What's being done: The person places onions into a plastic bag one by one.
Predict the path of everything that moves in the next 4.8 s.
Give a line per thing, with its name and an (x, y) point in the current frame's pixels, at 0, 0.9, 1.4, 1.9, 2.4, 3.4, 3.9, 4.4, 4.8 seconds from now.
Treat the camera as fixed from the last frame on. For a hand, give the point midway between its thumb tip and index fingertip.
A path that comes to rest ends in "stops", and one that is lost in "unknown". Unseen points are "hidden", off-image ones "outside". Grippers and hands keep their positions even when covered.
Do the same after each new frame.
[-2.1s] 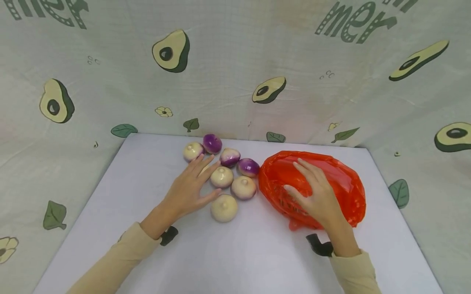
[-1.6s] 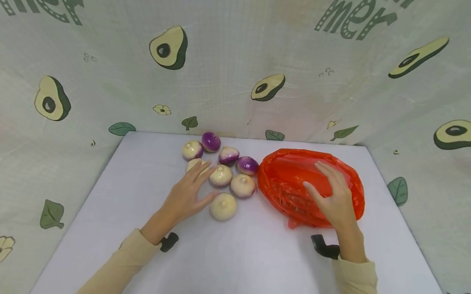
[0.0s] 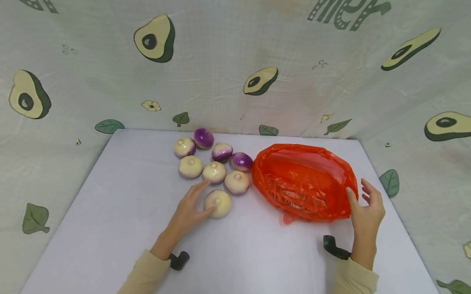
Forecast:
pale peeled onion: (218, 203) (218, 204) (218, 203) (218, 203) (218, 202) (225, 192) (237, 185) (258, 177) (275, 174)
left hand: (212, 197) (217, 203) (218, 203) (217, 203) (216, 203) (224, 193) (237, 186) (259, 178) (278, 174)

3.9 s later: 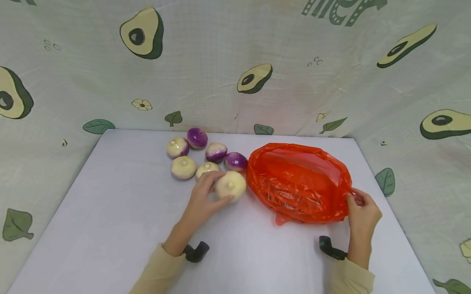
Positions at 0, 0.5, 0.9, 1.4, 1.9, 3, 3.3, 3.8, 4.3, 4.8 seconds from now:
pale peeled onion: (230, 186) (252, 178) (269, 175) (276, 175) (272, 181) (268, 184) stops
left hand: (230, 187) (253, 179) (273, 175) (283, 176) (282, 183) (278, 185) (279, 183) (277, 181) (260, 181) (239, 185)

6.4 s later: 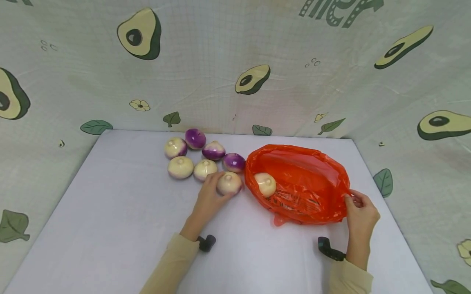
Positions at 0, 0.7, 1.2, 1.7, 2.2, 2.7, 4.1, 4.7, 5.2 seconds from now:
white onion with purple tinge: (229, 184) (229, 184) (230, 186) (230, 189) (234, 183) (244, 180) (283, 186) (284, 195) (283, 195)
left hand: (230, 184) (229, 185) (230, 188) (231, 190) (234, 185) (246, 182) (290, 189) (293, 196) (293, 194)

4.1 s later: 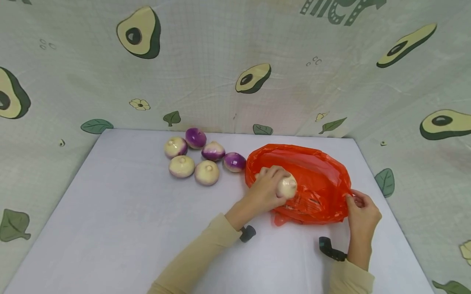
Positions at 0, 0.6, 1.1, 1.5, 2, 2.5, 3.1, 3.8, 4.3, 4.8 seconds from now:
left hand: (291, 189) (294, 196) (293, 194) (285, 186) (254, 179) (225, 173) (204, 172) stops

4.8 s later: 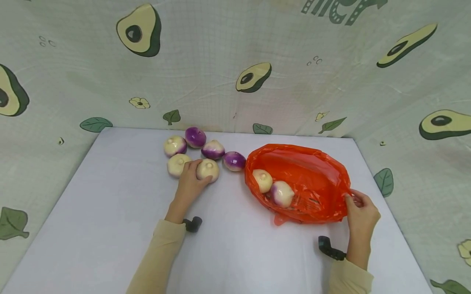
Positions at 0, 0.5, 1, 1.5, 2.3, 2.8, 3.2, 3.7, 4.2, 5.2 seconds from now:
cream peeled onion: (208, 171) (208, 171) (210, 174) (211, 178) (211, 183) (213, 190) (214, 192) (223, 191) (239, 189) (273, 183)
left hand: (206, 170) (206, 170) (208, 174) (209, 179) (208, 185) (210, 192) (212, 194) (222, 194) (238, 192) (274, 184)

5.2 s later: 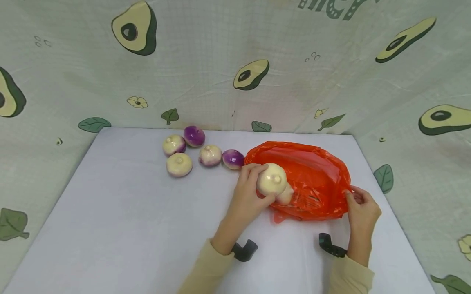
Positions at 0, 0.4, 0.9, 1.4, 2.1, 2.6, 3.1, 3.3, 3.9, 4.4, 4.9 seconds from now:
cream peeled onion: (272, 180) (279, 184) (297, 193) (303, 195) stops
left hand: (272, 182) (282, 184) (301, 194) (311, 197) (305, 200) (303, 193) (286, 184) (276, 181) (243, 173) (232, 164) (234, 161)

